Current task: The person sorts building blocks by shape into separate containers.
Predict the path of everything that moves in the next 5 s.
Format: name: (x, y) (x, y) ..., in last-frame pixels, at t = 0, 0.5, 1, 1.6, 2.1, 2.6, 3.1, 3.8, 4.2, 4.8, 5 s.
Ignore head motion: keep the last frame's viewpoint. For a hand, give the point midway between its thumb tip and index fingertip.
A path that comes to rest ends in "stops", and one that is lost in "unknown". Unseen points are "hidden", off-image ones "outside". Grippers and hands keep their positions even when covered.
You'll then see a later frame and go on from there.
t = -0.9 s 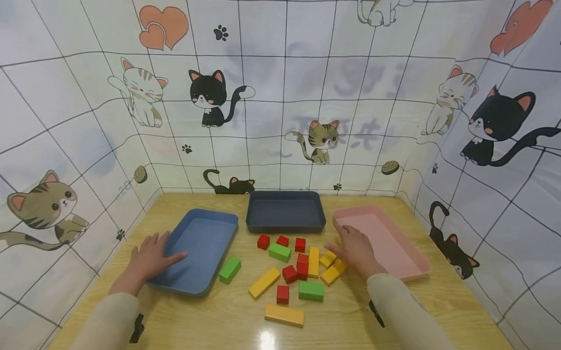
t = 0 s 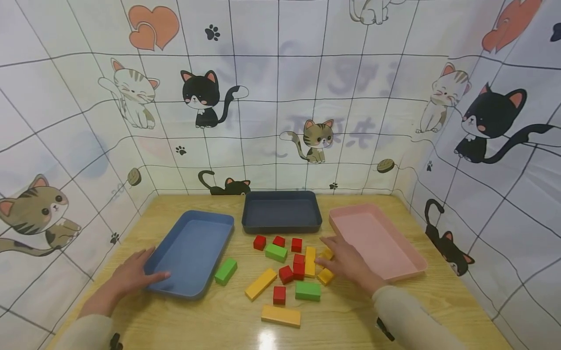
long yellow block: (280, 315) (280, 315) (280, 315) (280, 315) (280, 315) (281, 315) (281, 315) (280, 301) (289, 274) (321, 240) (328, 237)
right hand: (321, 249) (304, 266) (294, 281) (292, 298) (292, 316) (293, 323) (293, 321) (291, 305) (299, 280) (330, 246) (337, 242)

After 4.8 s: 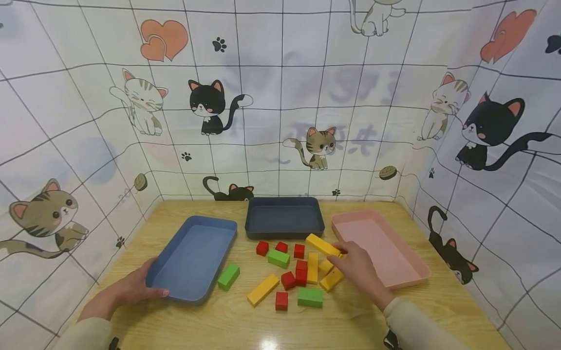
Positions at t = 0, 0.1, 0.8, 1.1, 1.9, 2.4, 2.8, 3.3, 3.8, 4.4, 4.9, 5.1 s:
long yellow block: (323, 246) (331, 242) (358, 231) (359, 230) (354, 239) stops
right hand: (333, 253) (340, 248) (366, 236) (366, 235) (361, 242) (361, 241) (360, 238) (347, 234) (322, 240) (289, 263) (279, 271) (274, 276)

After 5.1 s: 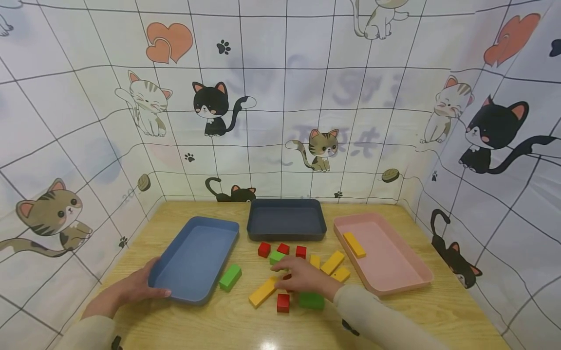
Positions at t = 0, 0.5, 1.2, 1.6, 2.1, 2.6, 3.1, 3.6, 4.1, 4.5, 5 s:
long yellow block: (265, 291) (265, 291) (264, 292) (263, 290) (260, 285) (269, 267) (288, 244) (311, 230) (339, 223) (359, 223) (369, 231)
right hand: (276, 278) (274, 283) (274, 288) (272, 289) (270, 285) (278, 267) (296, 247) (319, 233) (343, 225) (365, 227) (370, 232)

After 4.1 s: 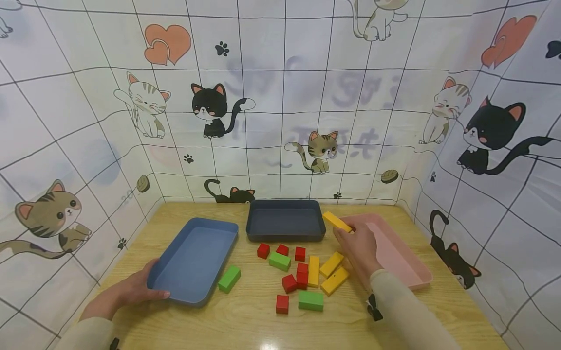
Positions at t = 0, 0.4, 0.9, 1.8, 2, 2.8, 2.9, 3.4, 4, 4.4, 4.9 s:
long yellow block: (337, 224) (357, 224) (367, 232) (360, 243) stops
right hand: (342, 226) (364, 228) (369, 233) (371, 240) (371, 239) (365, 236) (364, 236) (356, 237) (344, 247) (339, 263) (338, 274)

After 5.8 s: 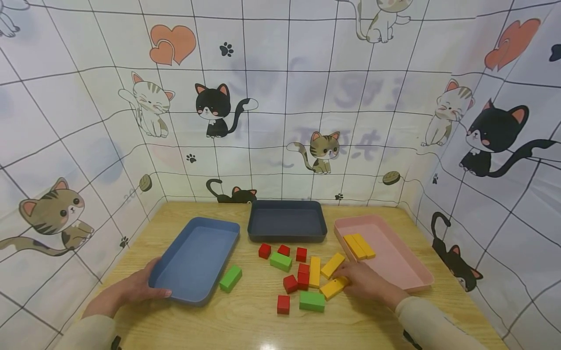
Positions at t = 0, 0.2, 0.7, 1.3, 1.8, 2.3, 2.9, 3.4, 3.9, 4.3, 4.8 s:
long yellow block: (335, 286) (334, 287) (334, 282) (336, 266) (346, 250) (362, 238) (379, 236) (377, 239) (371, 242) stops
right hand: (341, 285) (342, 287) (342, 282) (344, 268) (353, 252) (368, 240) (386, 239) (381, 238) (382, 238) (379, 236) (375, 235)

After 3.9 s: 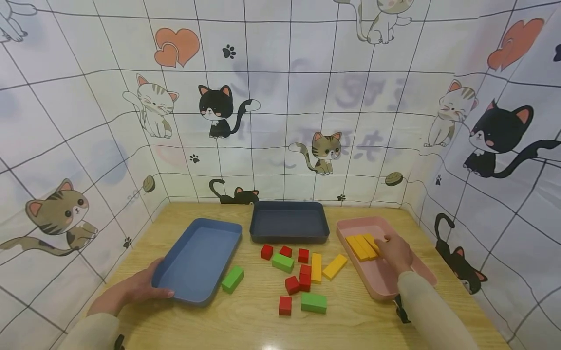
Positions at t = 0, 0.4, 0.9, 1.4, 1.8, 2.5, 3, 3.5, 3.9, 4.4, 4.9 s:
right hand: (385, 239) (382, 237) (378, 236) (372, 234) (364, 234) (350, 237) (339, 250) (336, 260) (336, 269) (335, 273) (339, 275)

